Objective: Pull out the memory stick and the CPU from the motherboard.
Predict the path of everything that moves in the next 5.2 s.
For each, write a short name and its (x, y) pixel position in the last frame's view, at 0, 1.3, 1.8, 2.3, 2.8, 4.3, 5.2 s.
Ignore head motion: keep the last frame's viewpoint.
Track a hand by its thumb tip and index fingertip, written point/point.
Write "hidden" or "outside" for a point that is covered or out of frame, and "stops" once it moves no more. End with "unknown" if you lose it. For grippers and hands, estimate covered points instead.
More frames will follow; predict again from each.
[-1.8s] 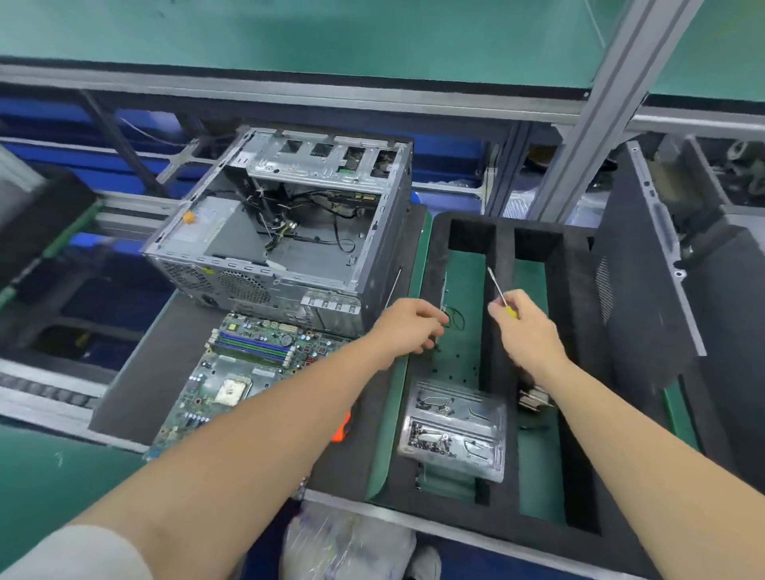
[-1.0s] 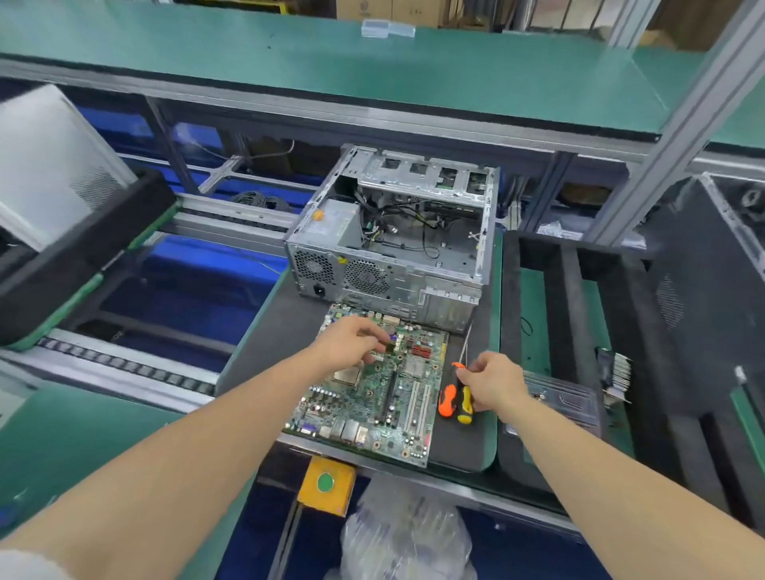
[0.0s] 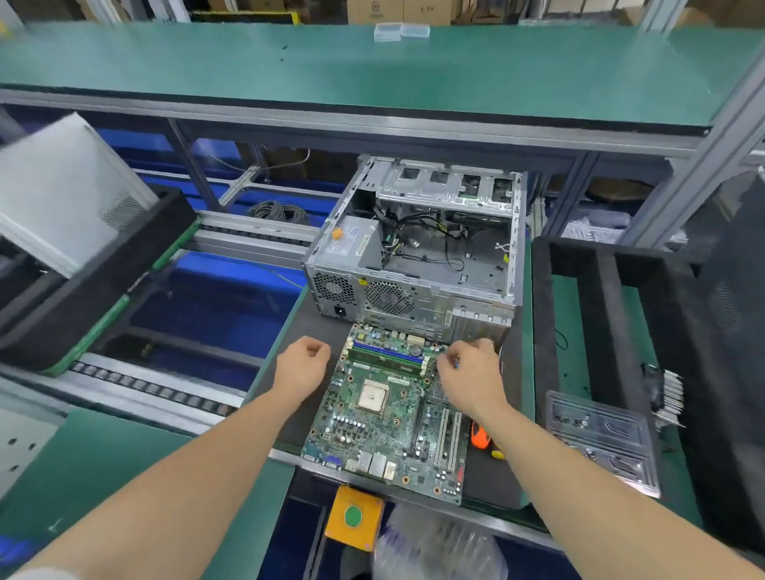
green memory stick: (387, 359) (384, 361) (384, 360) (379, 345) (395, 306) (553, 319) (544, 323)
left hand: (325, 347)/(326, 352) (342, 347)/(349, 340) (341, 346)/(349, 338) (351, 337)/(357, 341) (379, 277)/(373, 264) (534, 344)/(545, 315) (420, 316)/(435, 314)
right hand: (444, 357)/(442, 364) (428, 370)/(426, 376) (430, 374)/(430, 367) (401, 349)/(403, 348) (405, 332)/(409, 332) (552, 333)/(556, 330) (511, 308)/(516, 329)

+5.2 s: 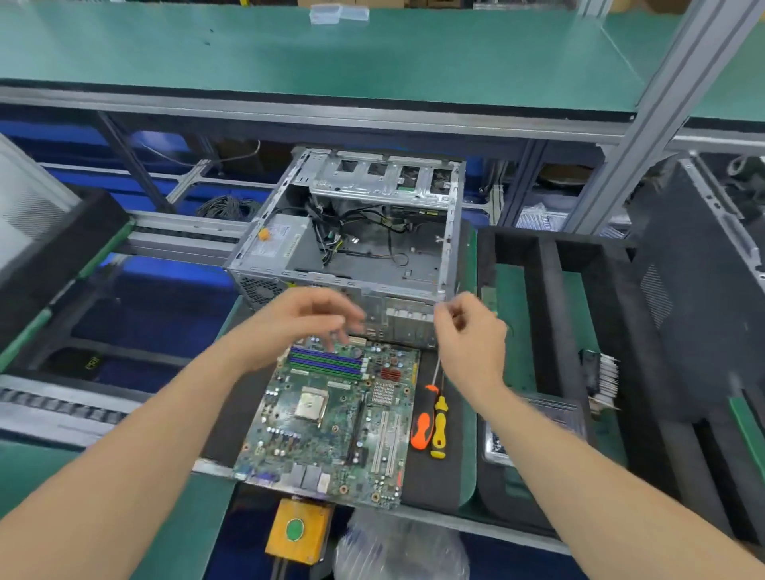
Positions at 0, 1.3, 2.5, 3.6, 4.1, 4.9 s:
left hand: (344, 320)/(361, 316) (288, 362)/(274, 362) (309, 384)/(307, 355) (309, 392)/(296, 389) (319, 402)/(297, 391) (313, 406)/(293, 396)
right hand: (442, 305)/(446, 327) (357, 373)/(369, 374) (316, 422)/(339, 406) (334, 372)/(344, 388) stops

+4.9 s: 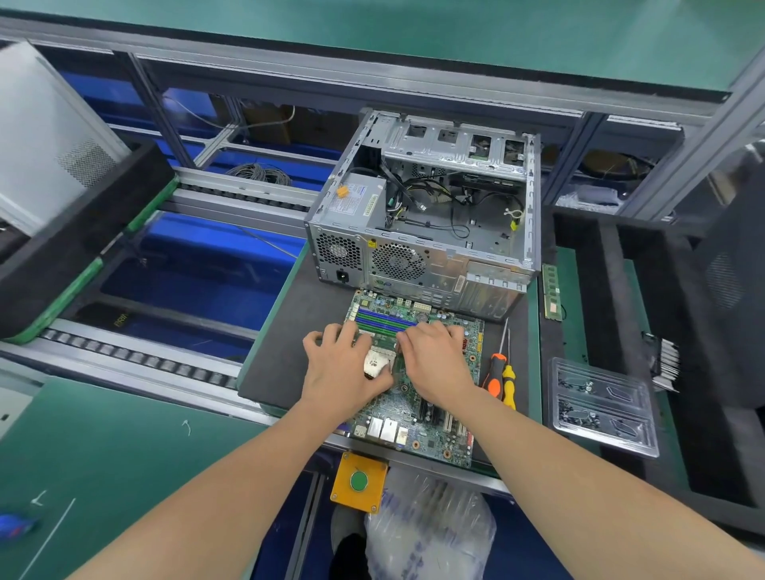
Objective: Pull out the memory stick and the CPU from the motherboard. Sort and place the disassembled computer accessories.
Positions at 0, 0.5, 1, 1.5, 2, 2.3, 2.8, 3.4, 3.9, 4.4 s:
square CPU chip: (377, 362) (373, 358) (365, 334) (364, 336) (393, 320) (445, 325) (570, 334) (552, 334) stops
left hand: (384, 366)/(361, 354) (377, 359)/(361, 354) (371, 329)/(349, 328) (372, 332)/(354, 330) (391, 320)/(379, 318) (436, 330)/(432, 328) (532, 333)/(531, 340) (493, 338)/(509, 338) (427, 331)/(434, 326) (355, 352)/(353, 327)
right hand: (405, 332)/(412, 353) (404, 332)/(410, 355) (388, 381)/(399, 363) (378, 382)/(395, 347) (387, 343)/(403, 314) (434, 338)/(448, 314) (556, 339)/(564, 318) (543, 349)/(546, 326) (542, 324)/(548, 328) (380, 435)/(389, 395)

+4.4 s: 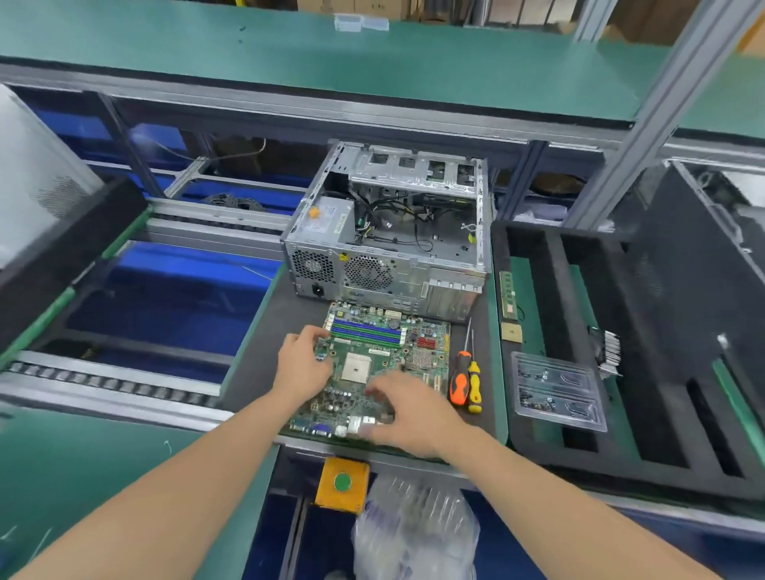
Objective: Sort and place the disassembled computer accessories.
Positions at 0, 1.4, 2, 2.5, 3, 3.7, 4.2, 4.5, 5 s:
green motherboard: (373, 374) (341, 336) (515, 275) (597, 228) (565, 240) (539, 267) (538, 257) (548, 258) (566, 266)
left hand: (332, 358)/(330, 335) (275, 278)/(300, 307) (437, 230)/(439, 270) (586, 195)/(583, 196) (582, 189)/(574, 191) (531, 229)/(525, 224) (545, 224)/(547, 220) (564, 226)/(555, 221) (575, 251)/(581, 242)
right hand: (359, 429)/(366, 394) (318, 357)/(308, 319) (519, 193)/(507, 169) (600, 171)/(603, 147) (572, 196)/(567, 188) (536, 218)/(538, 210) (539, 218)/(538, 212) (555, 220)/(557, 217) (593, 229)/(589, 233)

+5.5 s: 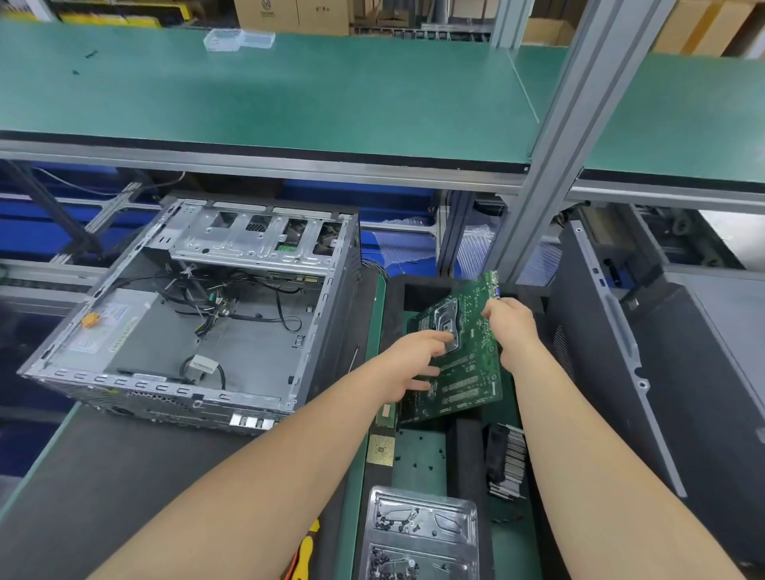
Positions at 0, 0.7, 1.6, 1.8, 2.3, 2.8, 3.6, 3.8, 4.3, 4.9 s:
yellow-handled screwdriver: (306, 550) (306, 550) (306, 550) (306, 550) (312, 565) (153, 570) outside outside outside outside
long orange-handled screwdriver: (290, 566) (290, 566) (290, 566) (284, 546) (304, 535) (177, 548) outside outside outside outside
green motherboard: (457, 352) (442, 361) (424, 380) stops
left hand: (437, 347)/(452, 336) (383, 299)/(402, 294) (185, 463)/(198, 469) (202, 483)/(217, 493) (212, 489)/(239, 495) (186, 469)/(216, 459) outside outside outside outside
right hand: (488, 314)/(484, 313) (456, 297)/(474, 278) (260, 528)/(336, 491) (266, 524)/(334, 497) (307, 505)/(309, 507) (183, 497)/(179, 485) outside outside outside outside

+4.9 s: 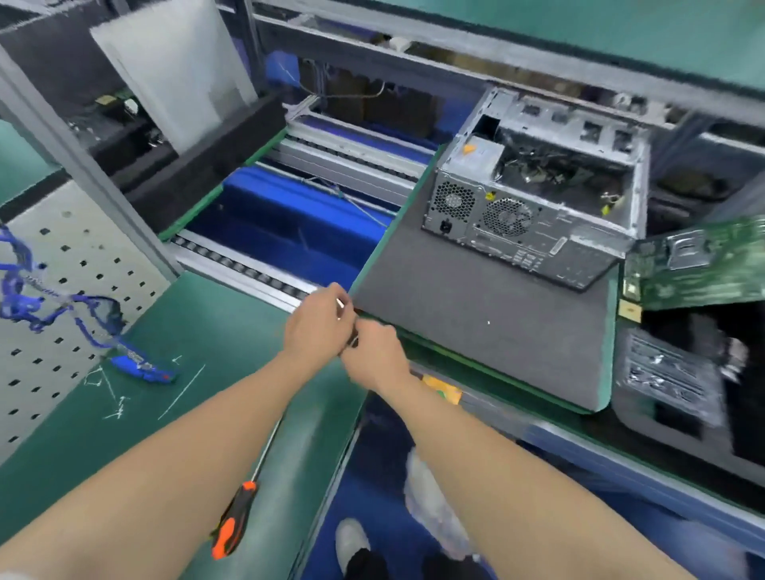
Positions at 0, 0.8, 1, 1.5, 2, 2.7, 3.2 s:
open metal computer case: (540, 185) (525, 184) (524, 197) (520, 235) stops
left hand: (346, 307)/(347, 307) (521, 215)/(532, 192) (497, 219)/(520, 205) (511, 276)/(527, 261) (443, 362)/(446, 351) (437, 403)/(426, 388) (431, 400)/(422, 391)
right hand: (348, 345)/(348, 349) (564, 235)/(579, 224) (552, 251)/(577, 247) (568, 313)/(585, 289) (523, 329)/(522, 323) (445, 395)/(459, 405) (449, 404)/(458, 412)

